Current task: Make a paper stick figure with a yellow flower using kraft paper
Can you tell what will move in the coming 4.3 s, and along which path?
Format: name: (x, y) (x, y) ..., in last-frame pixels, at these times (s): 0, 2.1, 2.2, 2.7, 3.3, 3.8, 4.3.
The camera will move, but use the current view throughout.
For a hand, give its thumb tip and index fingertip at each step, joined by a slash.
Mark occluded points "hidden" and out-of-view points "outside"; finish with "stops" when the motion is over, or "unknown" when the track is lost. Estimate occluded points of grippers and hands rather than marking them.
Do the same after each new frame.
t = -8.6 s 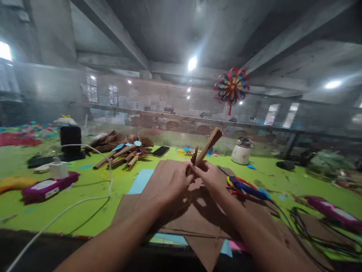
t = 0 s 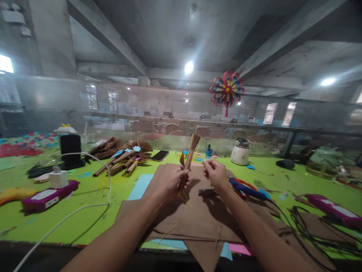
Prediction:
blue hot glue gun: (248, 190) (241, 186) (241, 187) (243, 178) (212, 169) stops
right hand: (204, 160)/(205, 167) (244, 186)/(239, 188) (245, 190)/(239, 190) (242, 184)/(241, 183) (213, 169)/(208, 177) (212, 171)/(209, 179) (212, 171)/(209, 180)

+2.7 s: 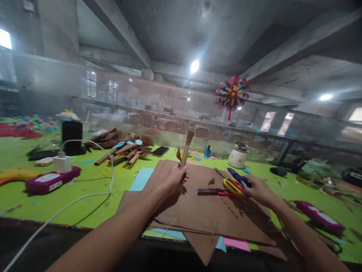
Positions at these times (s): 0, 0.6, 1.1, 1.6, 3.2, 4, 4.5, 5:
blue hot glue gun: (241, 180) (215, 168) (216, 168) (216, 168) (216, 169) (234, 183) (238, 192) (238, 192)
small folded kraft paper leaf: (212, 181) (212, 181) (212, 181) (212, 181) (212, 181) (212, 181) (213, 179) (199, 177)
left hand: (188, 166)/(186, 169) (192, 164)/(190, 168) (195, 165)/(192, 169) (194, 165)/(193, 169) (193, 164)/(193, 169) (191, 164)/(191, 167) stops
right hand: (238, 185)/(237, 184) (214, 168)/(209, 175) (214, 170)/(209, 177) (214, 170)/(209, 179) (213, 172)/(210, 178) (235, 195)/(237, 192) (212, 174)/(212, 177) (196, 173)/(198, 170)

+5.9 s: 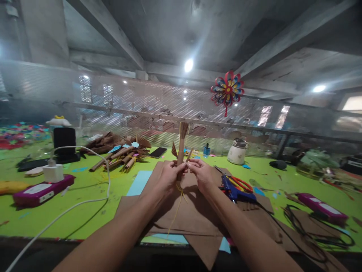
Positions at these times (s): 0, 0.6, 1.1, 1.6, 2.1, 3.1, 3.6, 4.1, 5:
rolled kraft paper stick figure with yellow string: (181, 154) (183, 154) (190, 154) stops
small folded kraft paper leaf: (189, 155) (193, 155) (201, 152) stops
left hand: (189, 164)/(184, 165) (190, 164)/(188, 166) (194, 168)/(192, 170) stops
right hand: (187, 164)/(190, 161) (192, 162)/(190, 162) (198, 155)/(198, 159) (197, 157)/(197, 160) stops

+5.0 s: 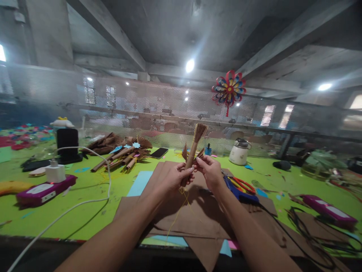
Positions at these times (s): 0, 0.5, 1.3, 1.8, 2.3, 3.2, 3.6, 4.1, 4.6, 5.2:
rolled kraft paper stick figure with yellow string: (192, 156) (192, 155) (191, 155) (191, 155) (189, 155) (189, 155) (186, 155) (184, 154) (175, 153) (175, 151)
small folded kraft paper leaf: (200, 154) (200, 154) (199, 155) (199, 154) (196, 153) (196, 153) (193, 152) (188, 149) (180, 146) (180, 146)
left hand: (196, 169)/(195, 170) (196, 169)/(193, 170) (195, 169)/(192, 171) (194, 168)/(192, 170) (193, 167)/(191, 168) (194, 167)/(193, 169) (192, 167)/(191, 167) (190, 164)/(191, 165) (183, 160)/(178, 160) (183, 161)/(179, 162)
right hand: (197, 159)/(198, 162) (197, 159)/(198, 161) (197, 159)/(197, 161) (197, 159)/(197, 161) (200, 156)/(199, 162) (194, 160)/(195, 162) (194, 161)/(195, 163) (192, 165)/(194, 170) (242, 178)/(247, 186) (237, 181)/(238, 186)

